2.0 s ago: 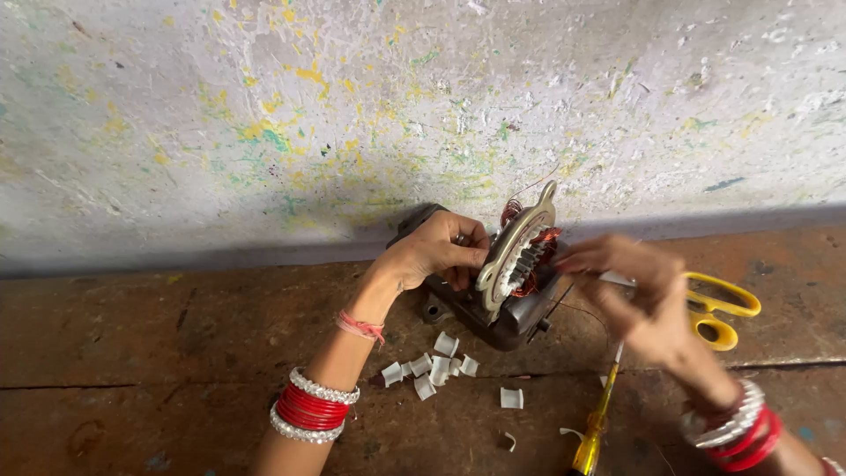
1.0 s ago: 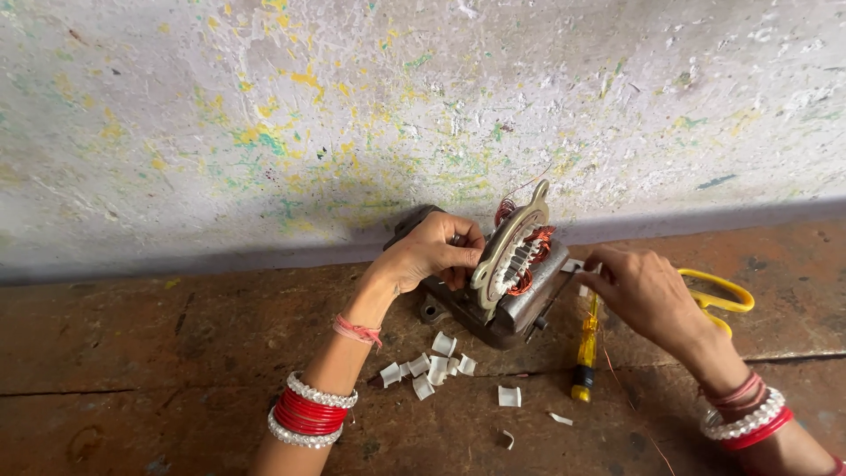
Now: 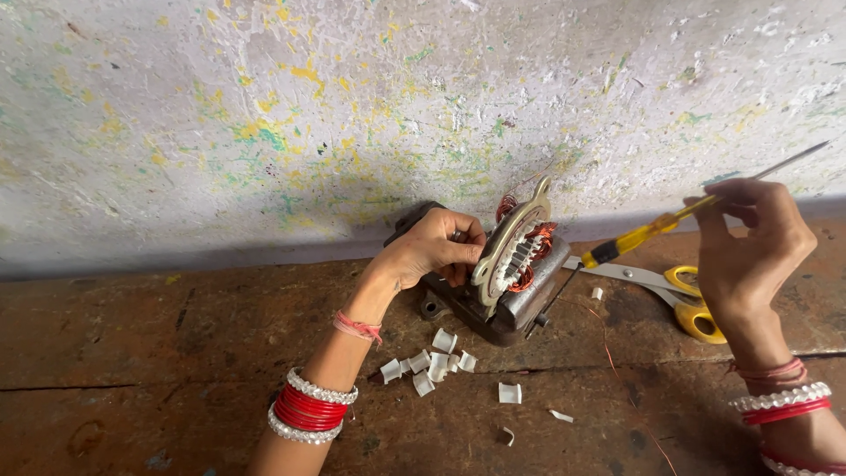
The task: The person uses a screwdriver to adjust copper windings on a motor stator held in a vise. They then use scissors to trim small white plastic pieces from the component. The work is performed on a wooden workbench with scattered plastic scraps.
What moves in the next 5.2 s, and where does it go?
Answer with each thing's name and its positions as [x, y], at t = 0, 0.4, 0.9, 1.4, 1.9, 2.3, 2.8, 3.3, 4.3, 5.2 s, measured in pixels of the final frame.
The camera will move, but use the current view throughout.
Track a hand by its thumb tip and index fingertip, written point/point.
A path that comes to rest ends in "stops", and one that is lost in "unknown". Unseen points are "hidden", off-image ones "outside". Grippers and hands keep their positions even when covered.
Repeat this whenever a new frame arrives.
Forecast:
yellow-handled screwdriver: [668, 222] [756, 257] [658, 359] [656, 348] [651, 350] [648, 353] [659, 345] [654, 345] [658, 341] [649, 345]
right hand: [712, 200]/[722, 196] [714, 210]/[678, 218] [601, 306]/[602, 308] [590, 301]/[596, 304] [589, 304]/[593, 307] [590, 308]/[586, 303] [566, 295]/[568, 298] [559, 293]/[564, 296] [558, 291]/[562, 295] [556, 294]/[559, 291]

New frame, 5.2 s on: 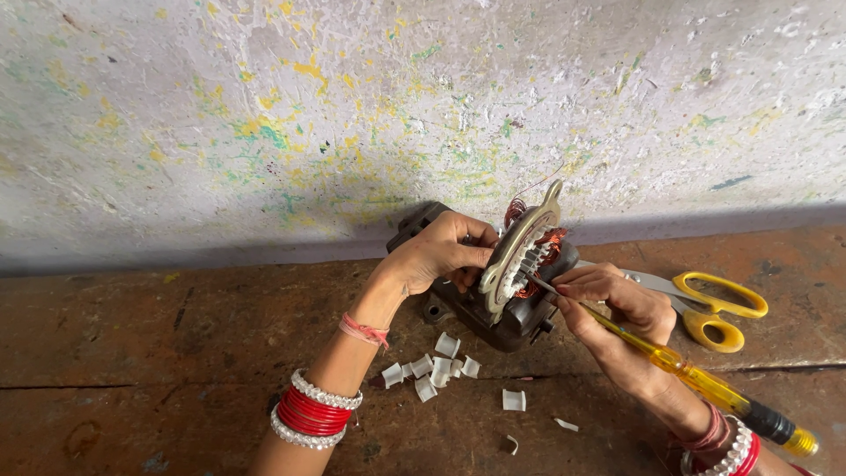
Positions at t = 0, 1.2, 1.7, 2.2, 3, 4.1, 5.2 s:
yellow-handled screwdriver: [665, 358] [653, 369] [662, 345] [682, 374] [669, 352] [660, 368] [661, 350]
right hand: [564, 300]/[567, 298] [556, 303]/[564, 301] [553, 284]/[559, 294] [577, 296]/[582, 303] [560, 312]/[563, 316] [551, 314]/[554, 315] [559, 300]/[560, 292]

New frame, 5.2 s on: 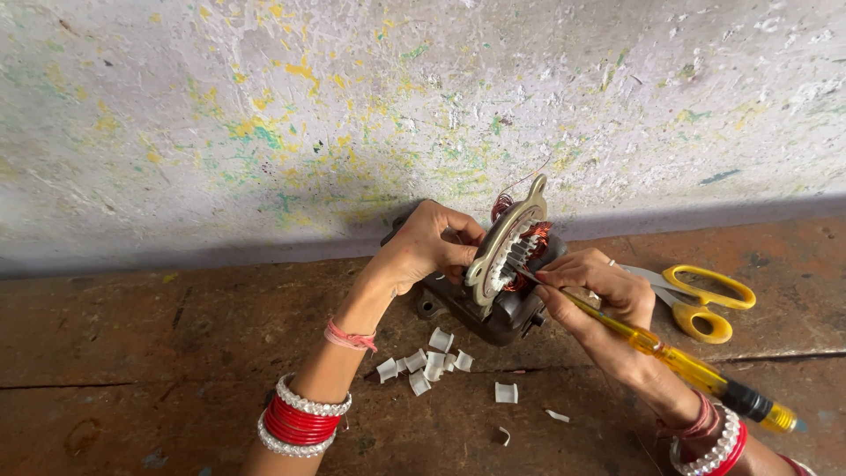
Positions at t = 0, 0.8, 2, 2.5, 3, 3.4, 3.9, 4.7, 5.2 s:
yellow-handled screwdriver: [644, 341] [644, 337] [616, 340] [616, 342] [619, 345] [668, 364] [645, 356] [627, 364] [616, 373]
left hand: [485, 260]/[489, 251] [484, 260]/[488, 263] [487, 259]/[485, 268] stops
right hand: [545, 294]/[546, 286] [547, 294]/[551, 292] [529, 288]/[529, 276] [535, 291]/[534, 273] [535, 290]/[533, 277] [586, 278]/[587, 290] [548, 298]/[549, 305] [531, 300]/[535, 310] [522, 307]/[527, 300]

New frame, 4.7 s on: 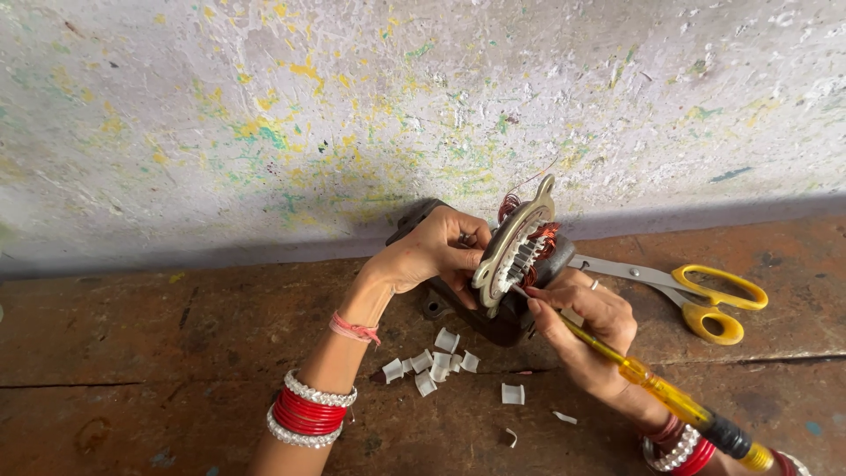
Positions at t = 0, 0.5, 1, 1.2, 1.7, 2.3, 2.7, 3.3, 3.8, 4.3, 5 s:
yellow-handled screwdriver: [633, 370] [620, 380] [594, 394] [586, 393] [677, 394] [632, 325] [578, 321] stops
thin copper wire strand: [594, 375] [594, 375] [594, 375] [594, 375] [594, 375] [594, 375] [594, 375] [586, 407] [581, 411] [591, 410] outside
left hand: [492, 259]/[487, 267] [489, 260]/[484, 263] [490, 265]/[487, 268] [491, 265]/[487, 266] [490, 262]/[491, 263] [494, 262]/[491, 263] [493, 266]/[496, 264] [492, 261]/[495, 263] [492, 262]/[495, 264] [494, 257]/[496, 256] [589, 382]/[586, 369]
right hand: [535, 301]/[538, 310] [525, 308]/[531, 301] [530, 313]/[536, 318] [528, 312]/[531, 308] [639, 280]/[626, 267] [635, 255]/[620, 260] [605, 273]/[596, 270] [565, 313]/[538, 308] [540, 314]/[543, 305] stops

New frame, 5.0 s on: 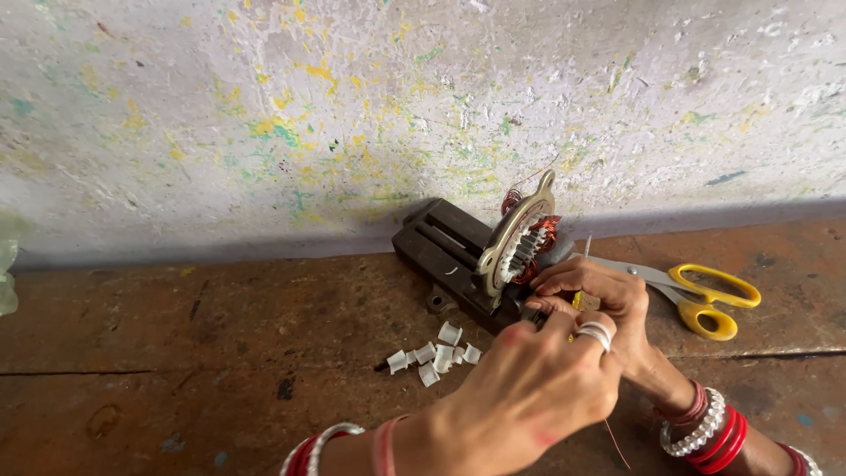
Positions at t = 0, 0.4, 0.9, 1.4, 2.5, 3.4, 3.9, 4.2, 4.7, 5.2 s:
thin copper wire strand: [609, 431] [586, 312] [611, 356] [605, 280] [552, 228] [520, 276] stops
left hand: [587, 359]/[585, 346] [575, 341]/[554, 362] [566, 321]/[576, 315] [567, 298]/[557, 285] [517, 238]/[522, 244] [502, 224]/[508, 241] [504, 223]/[509, 234] [505, 216]/[518, 219] [501, 239]/[507, 238] [495, 240]/[498, 231]
right hand: [539, 303]/[541, 288] [543, 307]/[544, 290] [662, 366]/[620, 344] [646, 296]/[651, 285] [575, 228]/[583, 241] [534, 287]/[530, 282] [530, 285]/[530, 278] [531, 278]/[536, 270] [528, 278]/[532, 268] [528, 278]/[530, 273]

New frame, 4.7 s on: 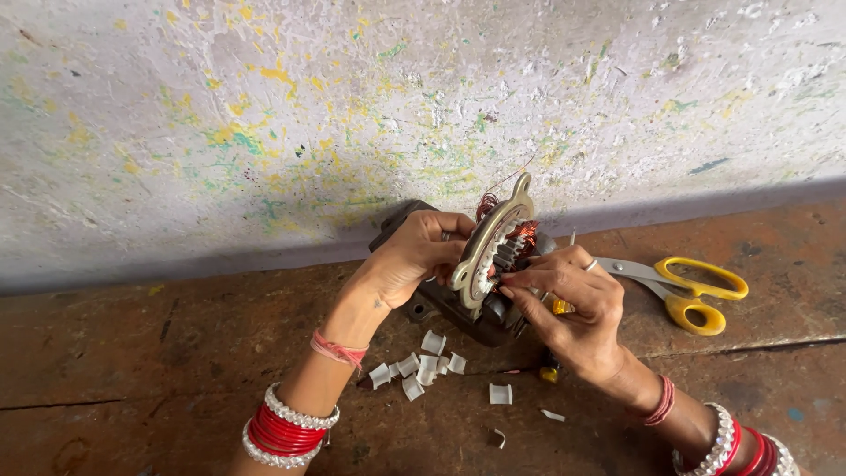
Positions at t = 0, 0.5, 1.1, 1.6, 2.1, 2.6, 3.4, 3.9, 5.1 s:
left hand: [479, 248]/[486, 246] [474, 249]/[477, 239] [475, 252]/[476, 238] [472, 250]/[472, 242] [480, 252]/[482, 235] [474, 266]/[479, 266] [481, 261]/[491, 263] [474, 261]/[479, 261] [466, 254]/[465, 257]
right hand: [510, 288]/[512, 278] [509, 289]/[510, 284] [519, 296]/[512, 291] [519, 298]/[512, 292] [522, 301]/[513, 296] [524, 304]/[514, 298] [525, 304]/[507, 301] [520, 294]/[512, 291] [507, 294]/[517, 291]

